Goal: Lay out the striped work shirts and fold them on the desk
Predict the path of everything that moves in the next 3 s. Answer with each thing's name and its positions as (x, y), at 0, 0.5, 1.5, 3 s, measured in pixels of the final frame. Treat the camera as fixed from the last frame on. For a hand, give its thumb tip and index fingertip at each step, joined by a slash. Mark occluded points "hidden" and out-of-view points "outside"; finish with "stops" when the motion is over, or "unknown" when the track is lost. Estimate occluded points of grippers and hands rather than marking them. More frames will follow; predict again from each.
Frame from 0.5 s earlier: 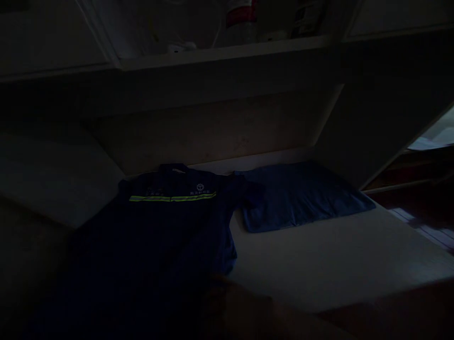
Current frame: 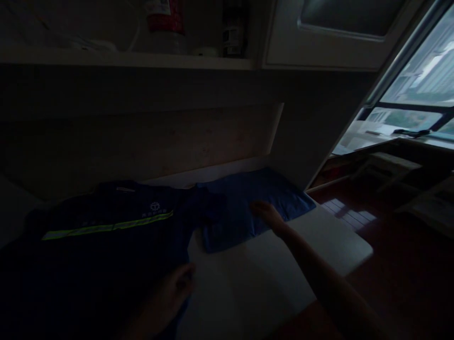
lighter blue striped work shirt: (248, 208) (250, 207) (249, 210) (271, 269)
left hand: (192, 279)/(194, 270) (211, 211)/(205, 218) (215, 199)/(218, 206) (193, 234)/(194, 235)
right hand: (252, 207)/(248, 207) (282, 186)/(285, 187) (278, 186)/(279, 188) (338, 208)/(343, 205)

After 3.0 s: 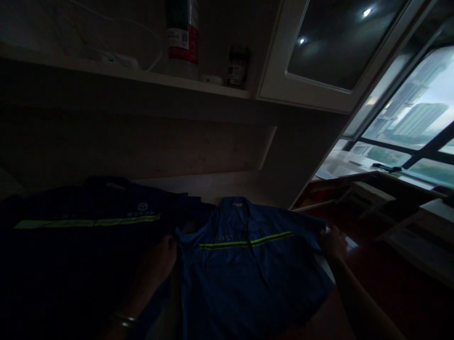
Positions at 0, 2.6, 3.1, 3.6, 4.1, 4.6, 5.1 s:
lighter blue striped work shirt: (248, 279) (62, 261) (37, 303) outside outside (3, 314) (3, 314)
navy work shirt with thin stripes: (85, 264) (85, 264) (85, 264) (137, 300) (141, 301) outside outside
left hand: (177, 237)/(177, 238) (54, 260)/(66, 248) outside outside outside (91, 315)/(110, 290) (117, 314)/(129, 294)
right hand: (317, 227)/(321, 224) (171, 205)/(173, 203) (187, 197)/(186, 196) outside/(104, 339) outside (195, 269)/(194, 258) (228, 273)/(222, 261)

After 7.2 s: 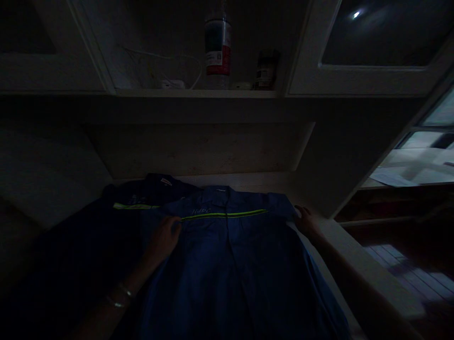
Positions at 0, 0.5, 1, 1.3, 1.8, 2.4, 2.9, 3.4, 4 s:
lighter blue striped work shirt: (231, 269) (229, 265) (233, 270) (232, 270) (234, 264) (238, 252) (235, 237) (228, 243) (217, 255)
left hand: (179, 222)/(181, 219) (154, 222)/(145, 220) (152, 225)/(147, 219) (149, 216)/(148, 210) (210, 209)/(211, 201) (206, 224)/(207, 215) stops
right hand: (291, 212)/(290, 206) (260, 244)/(259, 233) outside/(174, 325) outside/(175, 332) outside/(178, 327) (236, 233)/(231, 232) (286, 209)/(288, 206) (291, 205)/(291, 207) (250, 208)/(251, 203)

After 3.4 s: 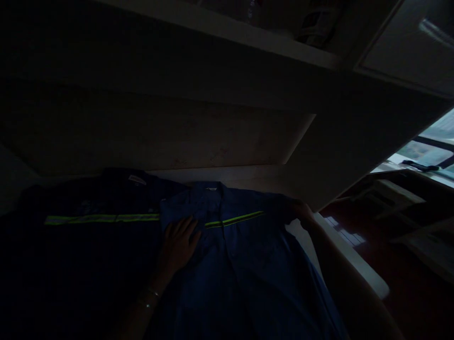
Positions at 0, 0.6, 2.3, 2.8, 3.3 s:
lighter blue striped work shirt: (238, 274) (233, 287) (242, 335) (244, 307) (245, 277)
right hand: (287, 204)/(286, 205) (250, 212)/(249, 205) outside unknown

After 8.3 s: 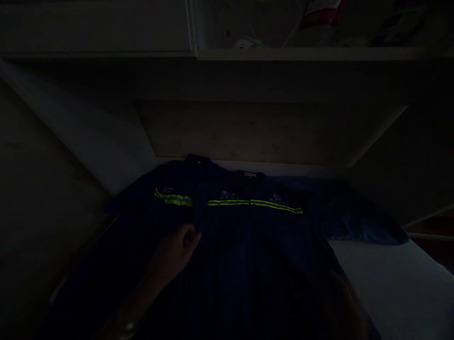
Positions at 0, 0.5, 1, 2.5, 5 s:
navy work shirt with thin stripes: (248, 264) (247, 252) (245, 251) (250, 249) (257, 254)
left hand: (197, 235)/(195, 233) (171, 208)/(165, 203) (212, 194)/(211, 189) (200, 192)/(193, 189) (225, 205)/(223, 197)
right hand: (318, 286)/(317, 273) (279, 262)/(273, 256) (278, 260)/(272, 255) (337, 219)/(343, 218) unknown

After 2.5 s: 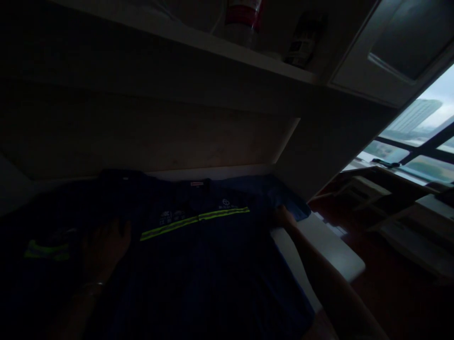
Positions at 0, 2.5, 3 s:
navy work shirt with thin stripes: (206, 274) (214, 277) (215, 277)
left hand: (130, 224)/(119, 221) (170, 231)/(168, 219) (170, 230)/(168, 220)

